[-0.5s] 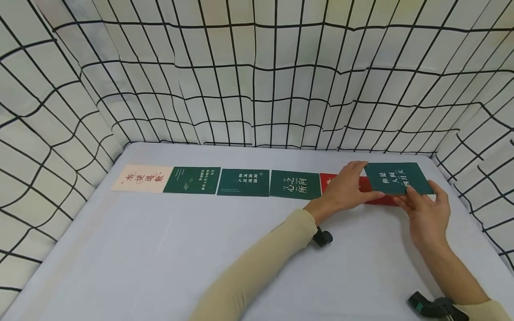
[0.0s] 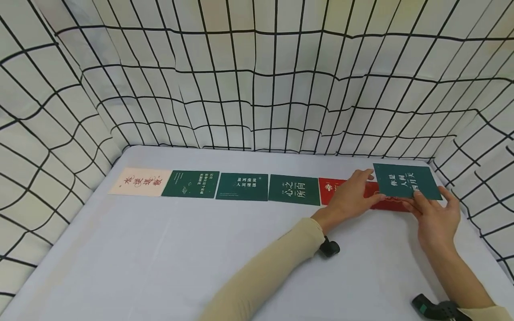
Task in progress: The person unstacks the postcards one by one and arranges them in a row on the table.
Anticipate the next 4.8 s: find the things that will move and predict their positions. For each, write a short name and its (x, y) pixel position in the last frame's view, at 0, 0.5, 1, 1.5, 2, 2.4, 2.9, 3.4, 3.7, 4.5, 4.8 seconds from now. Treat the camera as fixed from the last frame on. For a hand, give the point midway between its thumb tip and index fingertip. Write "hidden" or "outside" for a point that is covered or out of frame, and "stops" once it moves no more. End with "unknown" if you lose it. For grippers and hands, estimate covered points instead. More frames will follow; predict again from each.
dark green postcard with white Chinese text: (406, 182) (417, 182) (433, 182) (443, 186) (443, 189) (446, 192) (449, 192) (443, 195) (437, 195) (427, 200) (426, 199)
left hand: (367, 183) (378, 187) (394, 196) (393, 210) (387, 213) unknown
right hand: (418, 186) (429, 188) (444, 189) (453, 193) (457, 196) (460, 198) (466, 198) (460, 202) (456, 205) (430, 205) (417, 200)

